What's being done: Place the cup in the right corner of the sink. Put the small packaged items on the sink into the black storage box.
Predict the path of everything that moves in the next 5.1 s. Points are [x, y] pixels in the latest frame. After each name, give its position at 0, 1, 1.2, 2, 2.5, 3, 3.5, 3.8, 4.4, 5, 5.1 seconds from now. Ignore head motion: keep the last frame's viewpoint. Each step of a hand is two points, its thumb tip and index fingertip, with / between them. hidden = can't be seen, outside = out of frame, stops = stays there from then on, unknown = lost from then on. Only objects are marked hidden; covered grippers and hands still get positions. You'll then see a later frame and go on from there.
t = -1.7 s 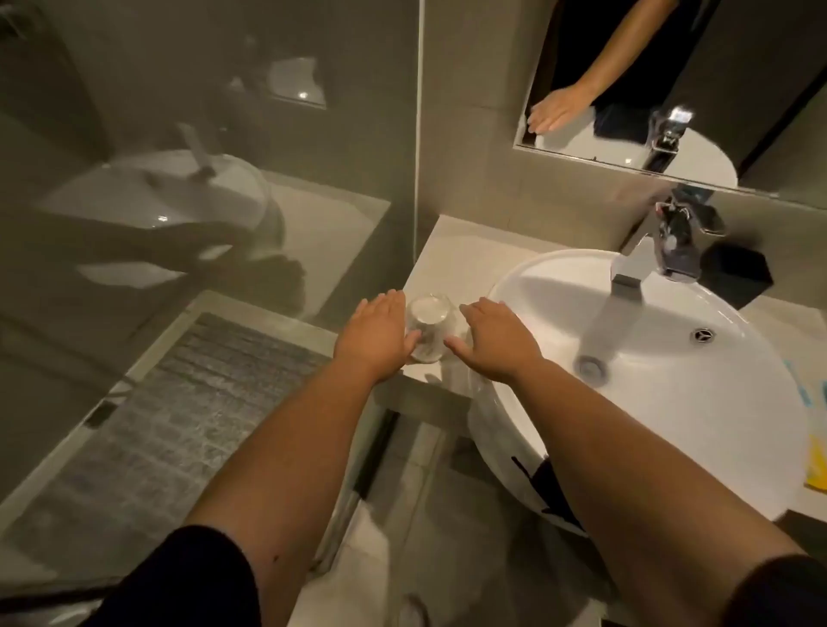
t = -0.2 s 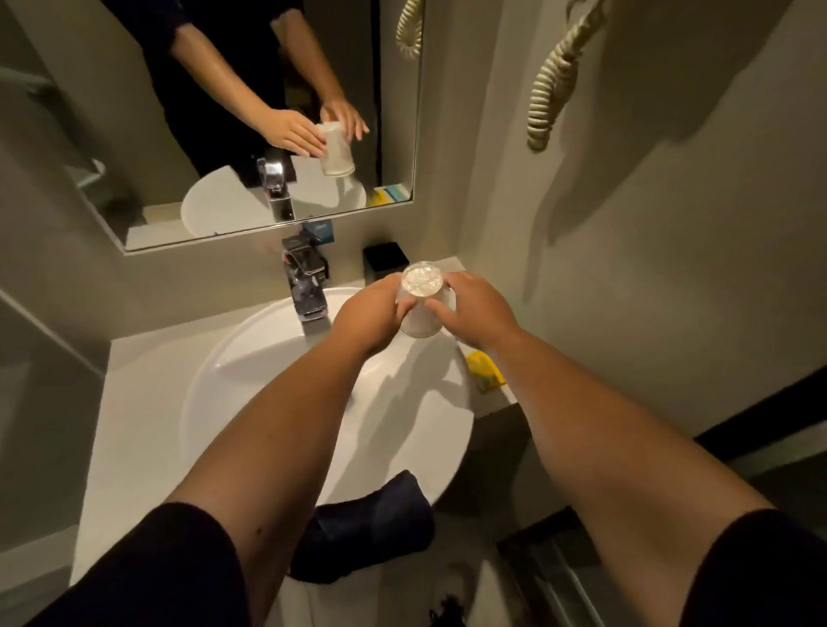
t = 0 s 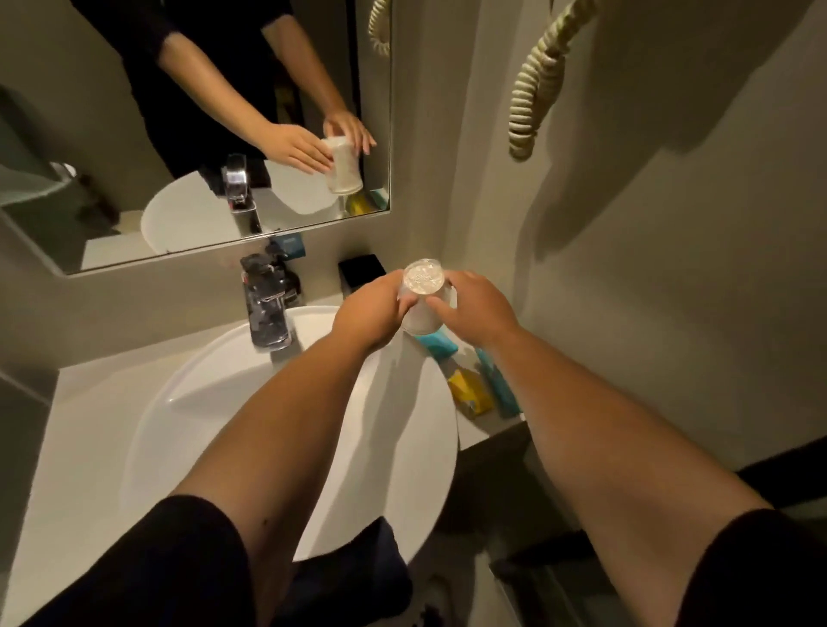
clear cup: [424, 295] [427, 266] stops
small blue sachet: [437, 343] [437, 343] [437, 343] [432, 348] [468, 393] [467, 391] [370, 243] [362, 265] [358, 281] [357, 273] [357, 273]
small yellow sachet: [470, 392] [470, 392] [470, 392] [470, 392] [470, 392] [415, 320] [358, 246] [353, 256] [345, 273] [355, 262] [355, 262]
left hand: [421, 289]/[417, 279] [424, 269]/[419, 261] [420, 271]/[407, 257] [379, 332]/[371, 312] stops
right hand: [426, 298]/[437, 281] [426, 269]/[432, 261] [425, 271]/[444, 252] [430, 338]/[438, 332] [462, 378]/[469, 376] [459, 377]/[464, 371] [372, 235]/[373, 230] [359, 255]/[360, 250] [357, 272]/[358, 269] [381, 244]/[382, 247] [422, 254]/[422, 268]

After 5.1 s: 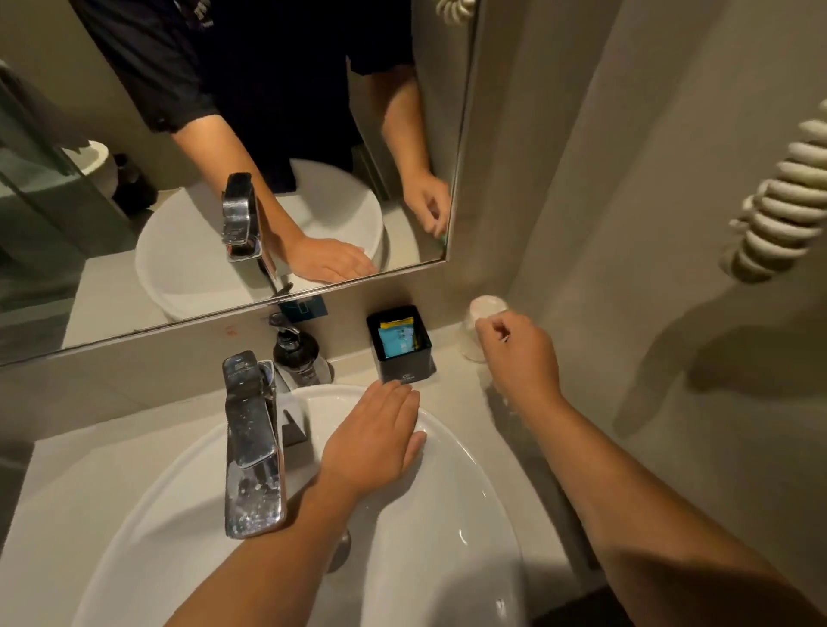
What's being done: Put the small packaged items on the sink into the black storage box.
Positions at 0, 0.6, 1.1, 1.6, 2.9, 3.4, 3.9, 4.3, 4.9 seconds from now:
long turquoise packet: hidden [564, 447] [559, 445] [440, 298] [394, 300] stops
long white packet with black label: hidden hidden hidden [558, 472] hidden [634, 547] [552, 428] [441, 285] [411, 316]
left hand: [422, 432]/[413, 398] [418, 427]/[408, 413] [418, 428]/[410, 400] [418, 431]/[411, 398] [421, 429]/[414, 397] [421, 429]/[409, 412] [416, 429]/[406, 414] [419, 435]/[411, 400] [419, 429]/[411, 395]
right hand: [487, 325]/[486, 345] [579, 495]/[575, 477] [572, 465]/[577, 457] [443, 309]/[439, 307] [513, 359]/[506, 372] [572, 504]/[570, 472] [558, 439]/[559, 454] [440, 289]/[443, 310] [413, 327]/[420, 341]

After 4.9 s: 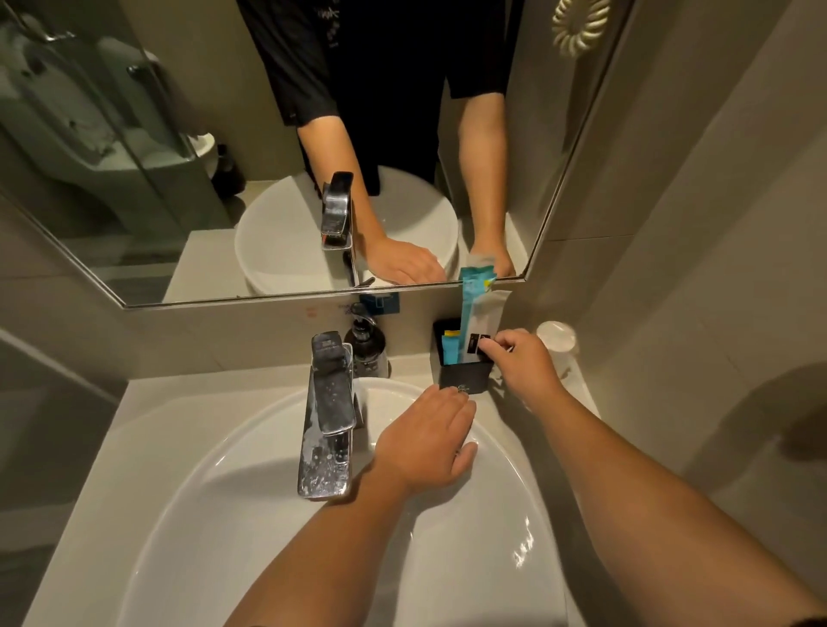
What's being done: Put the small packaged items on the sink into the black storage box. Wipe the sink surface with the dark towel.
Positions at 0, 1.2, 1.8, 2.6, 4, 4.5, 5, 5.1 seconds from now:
dark towel: hidden hidden outside outside outside [141, 554] [140, 430] [142, 416]
left hand: [472, 441]/[469, 406] [461, 444]/[452, 412] [455, 573]/[435, 543] outside outside [43, 611]/[47, 594] [65, 452]/[73, 443] [75, 433]/[78, 427]
right hand: [480, 340]/[484, 355] [493, 451]/[504, 411] [500, 574]/[509, 521] outside outside [196, 554]/[209, 501] [222, 484]/[290, 412] [220, 483]/[294, 417]

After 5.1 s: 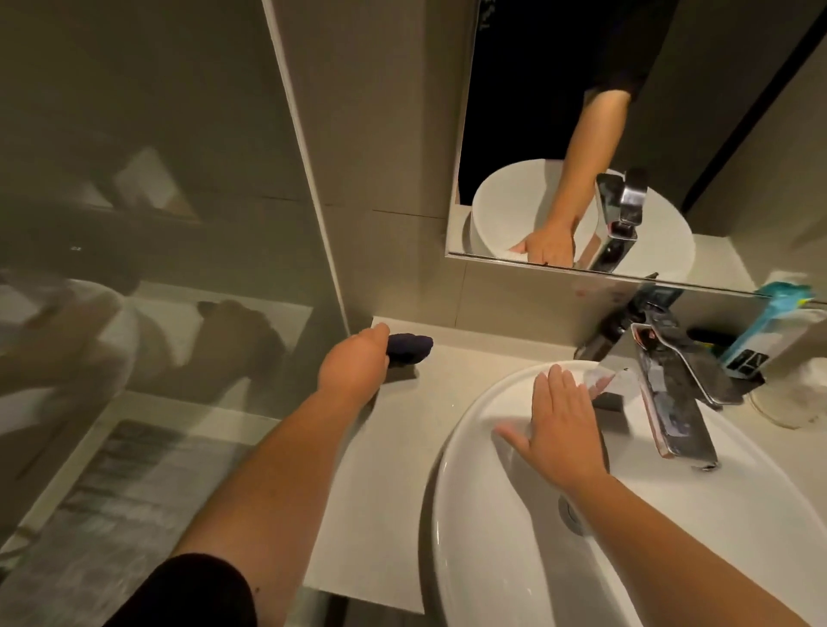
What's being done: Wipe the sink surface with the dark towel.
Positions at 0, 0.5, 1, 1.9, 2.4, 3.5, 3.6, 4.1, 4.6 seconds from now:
dark towel: [406, 349] [405, 341] [383, 423] outside [385, 321] [374, 549] [373, 565] [398, 626] [375, 461]
left hand: [376, 349]/[377, 344] [383, 347]/[403, 326] [366, 446]/[381, 407] outside/[359, 625] [385, 351]/[399, 348] [378, 593]/[408, 544] [376, 611]/[406, 562] outside/[399, 620] [365, 464]/[379, 434]

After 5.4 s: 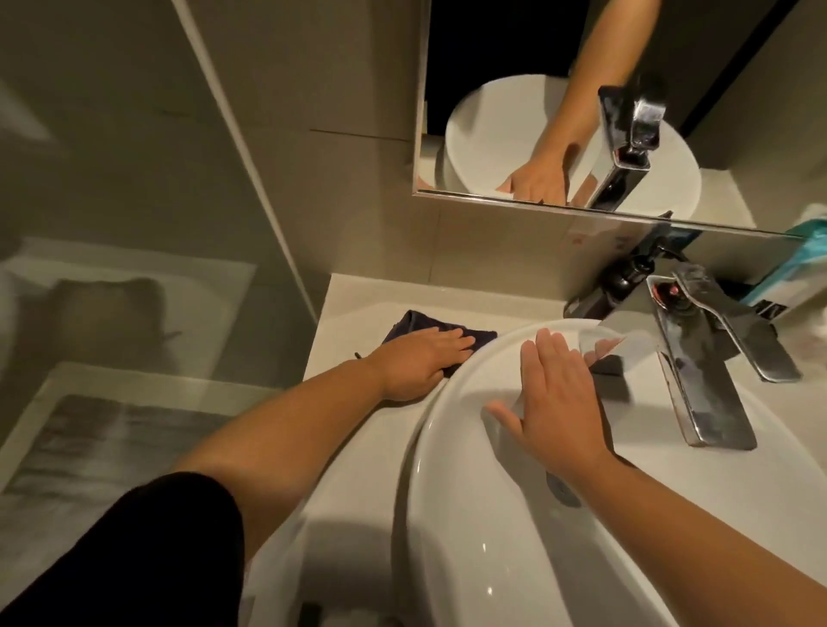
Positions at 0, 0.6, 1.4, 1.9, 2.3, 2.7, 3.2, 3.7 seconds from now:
dark towel: [439, 339] [350, 532] outside outside outside hidden hidden outside
left hand: [449, 367]/[475, 342] [357, 567]/[394, 514] outside outside outside outside unknown
right hand: [489, 403]/[530, 349] [494, 403]/[535, 344] [515, 588]/[524, 599] outside outside unknown

